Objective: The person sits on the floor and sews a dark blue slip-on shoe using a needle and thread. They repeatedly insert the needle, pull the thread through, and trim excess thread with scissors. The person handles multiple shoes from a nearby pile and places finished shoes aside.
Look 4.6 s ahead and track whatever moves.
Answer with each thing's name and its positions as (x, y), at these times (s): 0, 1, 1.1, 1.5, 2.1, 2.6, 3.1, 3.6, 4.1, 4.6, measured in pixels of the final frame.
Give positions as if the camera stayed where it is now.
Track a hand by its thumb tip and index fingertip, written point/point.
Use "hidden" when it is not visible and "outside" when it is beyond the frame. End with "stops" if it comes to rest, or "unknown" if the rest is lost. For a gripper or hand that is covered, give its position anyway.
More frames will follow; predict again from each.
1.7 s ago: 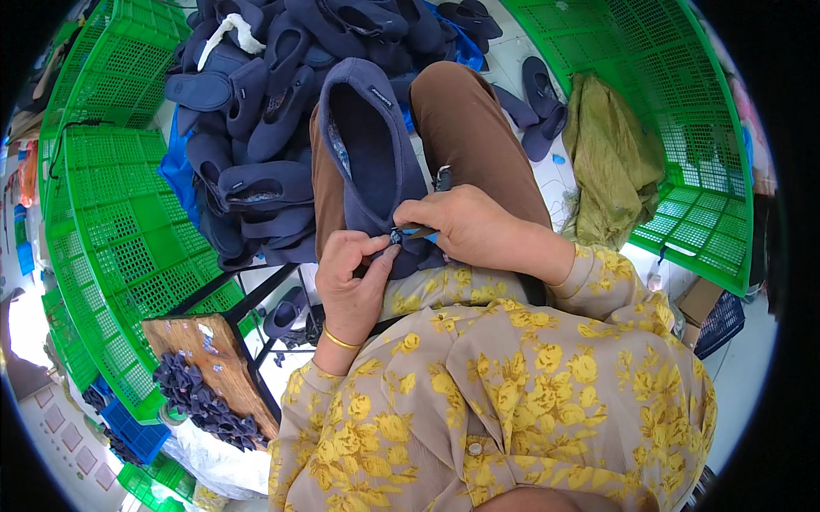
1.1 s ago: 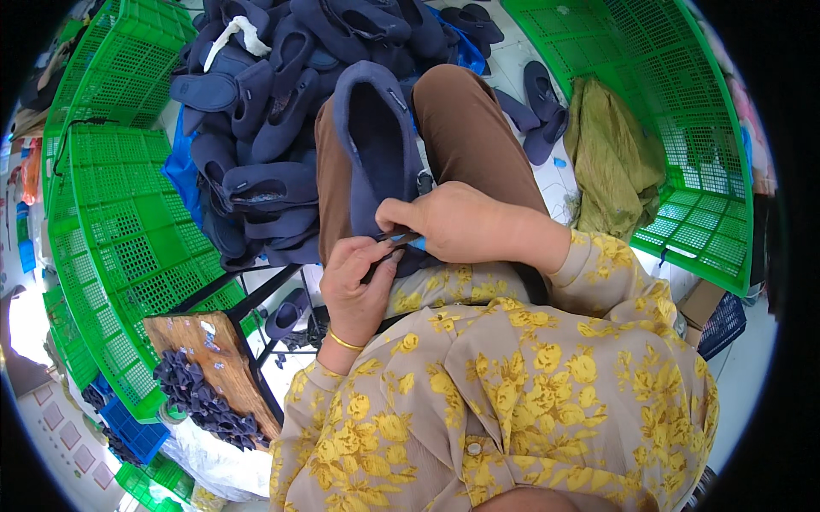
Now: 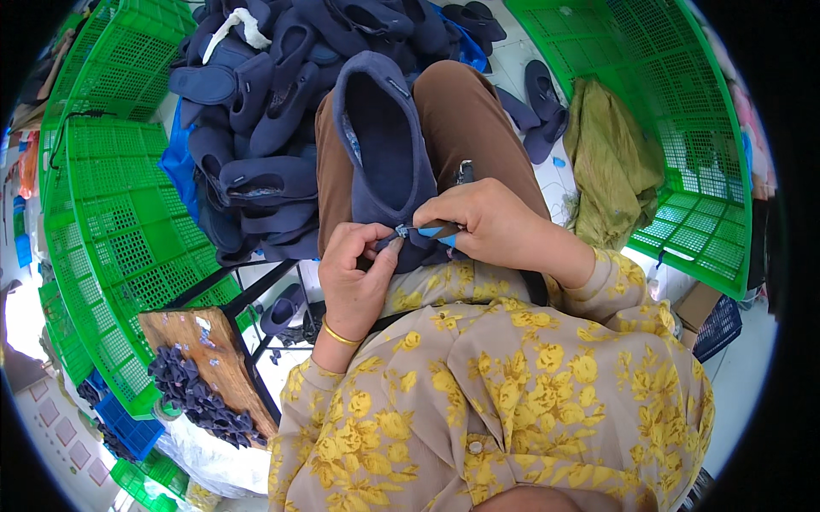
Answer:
dark blue slip-on shoe: (386, 156) (384, 157) (383, 157) (384, 157) (387, 157) (388, 155) (391, 151) (394, 150) (393, 147) (408, 142)
black thread snips: (439, 229) (418, 241) (413, 249) (433, 248) (422, 251) (423, 250) (419, 241) (420, 219) (407, 236) (449, 188)
left hand: (394, 244)/(388, 235) (389, 249)/(386, 234) (388, 252)/(385, 234) (389, 250)/(385, 235) (390, 251)/(388, 238) (392, 251)/(389, 237) (397, 253)/(396, 234) (401, 249)/(402, 233) (401, 248)/(405, 232) (384, 226)/(395, 205)
right hand: (445, 230)/(424, 222) (431, 240)/(427, 235) (427, 244)/(422, 236) (445, 241)/(422, 225) (440, 250)/(429, 230) (437, 249)/(427, 229) (432, 238)/(417, 216) (411, 232)/(403, 220) (421, 222)/(406, 214) (409, 198)/(397, 201)

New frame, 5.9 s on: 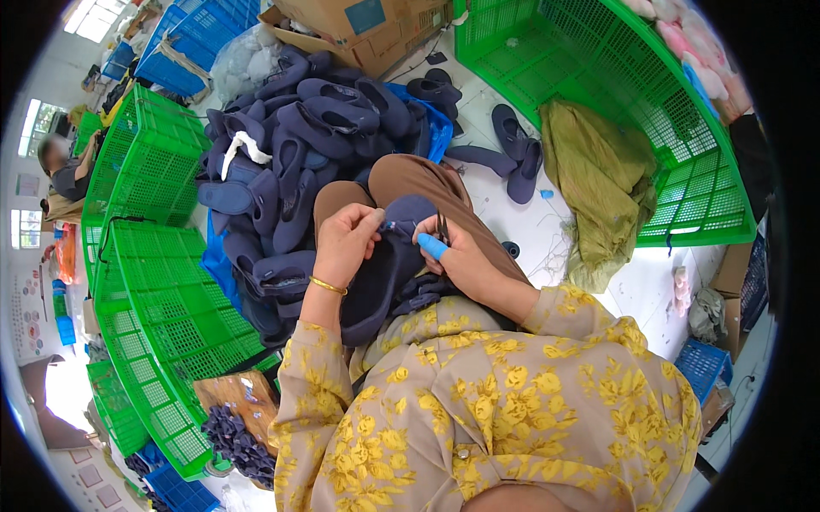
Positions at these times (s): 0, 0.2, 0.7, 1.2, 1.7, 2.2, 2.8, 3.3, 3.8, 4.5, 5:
dark blue slip-on shoe: (386, 266) (389, 265) (384, 265) (401, 267) (410, 261) (412, 258) (403, 264) stops
black thread snips: (442, 230) (474, 238) (423, 253) (444, 280) (432, 290) (440, 271) (475, 226) (443, 250) (439, 249) stops
sewing needle with thread: hidden hidden hidden hidden hidden hidden (452, 228) (416, 246) stops
left hand: (377, 210)/(381, 218) (378, 216)/(381, 223) (396, 206)/(387, 220) (402, 211)/(387, 228) (417, 241)/(398, 237) (406, 244)/(405, 235) (397, 236)/(398, 236) (399, 235)/(400, 236) stops
right hand: (422, 239)/(419, 239) (448, 245)/(443, 246) (425, 255)/(426, 247) (433, 279)/(441, 272) (435, 291)/(426, 279) (434, 277)/(435, 269) (452, 231)/(456, 225) (431, 256)/(434, 259) (432, 257)/(428, 256) (436, 258)/(423, 252) (439, 260)/(419, 247)

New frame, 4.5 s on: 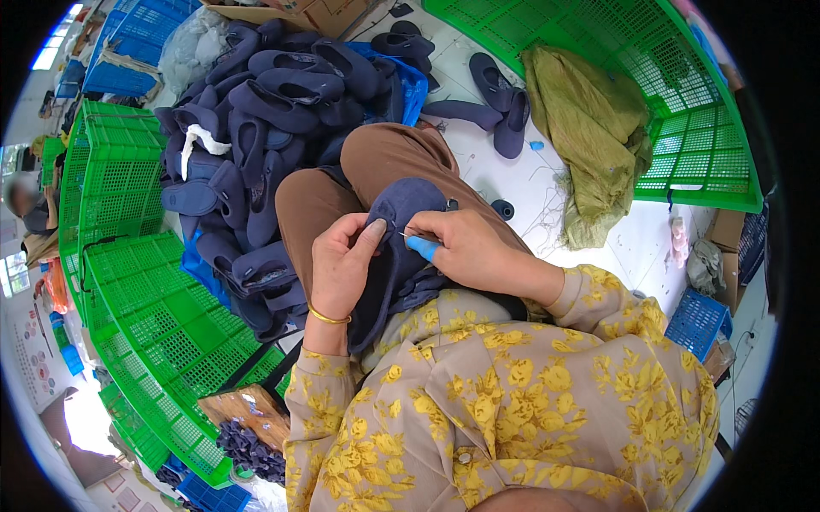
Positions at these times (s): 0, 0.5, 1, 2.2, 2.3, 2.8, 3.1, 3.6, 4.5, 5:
dark blue slip-on shoe: (388, 259) (390, 259) (391, 259) (381, 270) (381, 269) (400, 252) (406, 245) (415, 233) (391, 262) (395, 257)
black thread snips: (429, 238) (428, 240) (429, 237) (398, 233) (399, 232) (456, 172) (428, 315) (416, 338) (415, 256) (436, 206)
left hand: (381, 223)/(385, 222) (385, 226)/(390, 224) (384, 225)/(392, 226) (388, 236)/(395, 228) (391, 236)/(397, 229) (388, 221)/(391, 223) (388, 225)/(384, 226) (406, 243)/(402, 244) (392, 238)/(394, 238) (392, 236)/(392, 235)
right hand: (430, 246)/(413, 240) (433, 246)/(408, 234) (435, 241)/(416, 229) (402, 236)/(395, 218) (411, 233)/(403, 221) (410, 195)/(411, 198) (433, 315)/(410, 307) (418, 328)/(394, 330) (427, 239)/(407, 230) (419, 215)/(404, 200)

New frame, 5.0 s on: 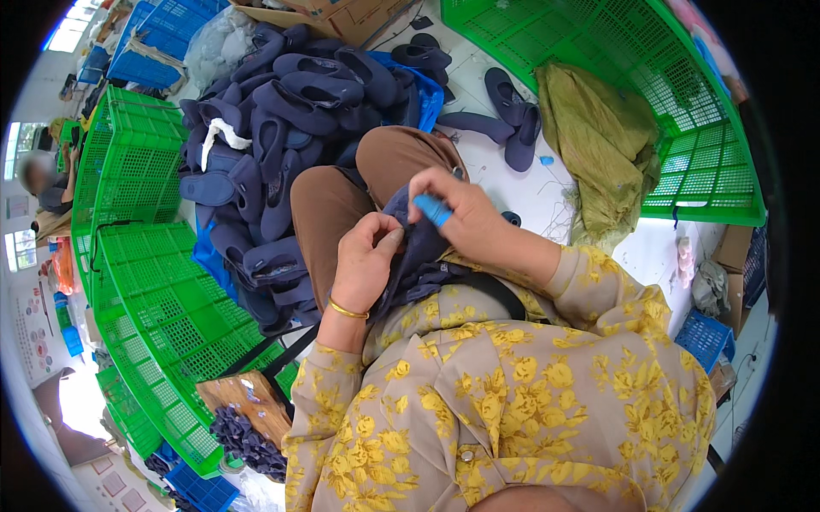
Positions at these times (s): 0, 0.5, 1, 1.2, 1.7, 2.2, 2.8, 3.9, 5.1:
dark blue slip-on shoe: (401, 253) (402, 243) (411, 229) (412, 231) (414, 224) (416, 227) (408, 225) stops
black thread snips: (441, 205) (432, 215) (424, 223) (436, 230) (440, 253) (434, 256) (433, 236) (457, 222) (452, 226)
left hand: (399, 234)/(399, 232) (398, 230)/(393, 229) (407, 229)/(396, 229) (408, 229)/(395, 230) (415, 242)/(411, 241) (416, 244)/(410, 245) (414, 243)/(411, 240) (416, 247)/(412, 242) (400, 254)/(391, 245)
right hand: (425, 213)/(412, 197) (437, 218)/(424, 202) (439, 224)/(415, 211) (440, 240)/(416, 219) (442, 255)/(425, 236) (441, 274)/(426, 244) (454, 249)/(453, 238) (446, 251)/(446, 235) (440, 232)/(438, 225)

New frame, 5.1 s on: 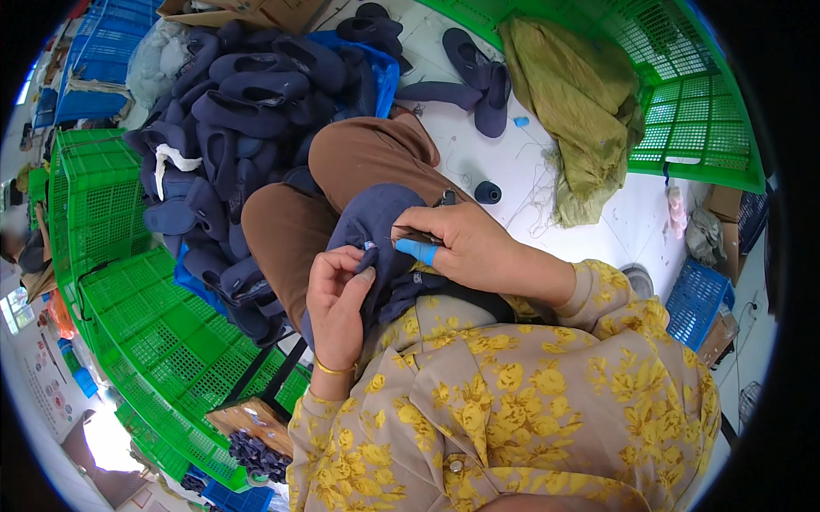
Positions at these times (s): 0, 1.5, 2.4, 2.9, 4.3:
black thread snips: (420, 237) (417, 201) (392, 221) (398, 198) (386, 234)
left hand: (368, 274)/(356, 266) (373, 269)/(363, 260) (369, 267)/(362, 260) (362, 264)/(358, 258) (347, 263)/(345, 258)
right hand: (408, 245)/(404, 237) (431, 240)/(414, 227) (409, 250)/(408, 239) (417, 241)/(408, 231) (415, 233)/(398, 224)

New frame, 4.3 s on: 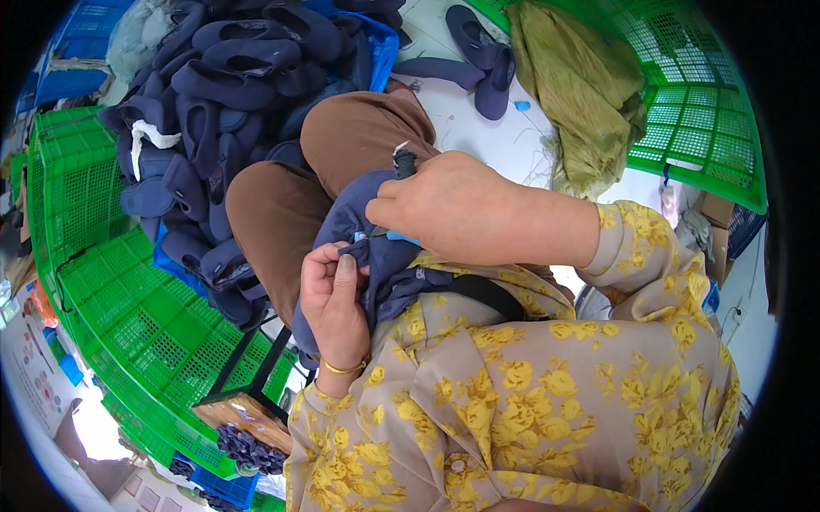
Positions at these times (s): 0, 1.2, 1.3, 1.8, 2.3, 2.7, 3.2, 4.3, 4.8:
dark blue slip-on shoe: (348, 234) (356, 233) (353, 231) (361, 233) (363, 253) (358, 260) (360, 257) (162, 380) hidden
black thread snips: (391, 225) (412, 210) (405, 218) (428, 209) (436, 210) (411, 233) (432, 238) (426, 147) (537, 167)
left hand: (344, 255)/(341, 249) (355, 256)/(344, 233) (360, 256)/(351, 240) (342, 269)/(345, 254) (365, 236)/(342, 189) (344, 231)/(336, 218) (360, 254)/(336, 207) (153, 401)/(156, 392) (221, 339)/(222, 336)
right hand: (423, 225)/(405, 215) (432, 220)/(423, 209) (436, 223)/(427, 214) (452, 216)/(438, 202) (418, 236)/(415, 212) (427, 240)/(395, 224) (434, 242)/(414, 223) (402, 151)/(403, 158) (507, 164)/(505, 156)

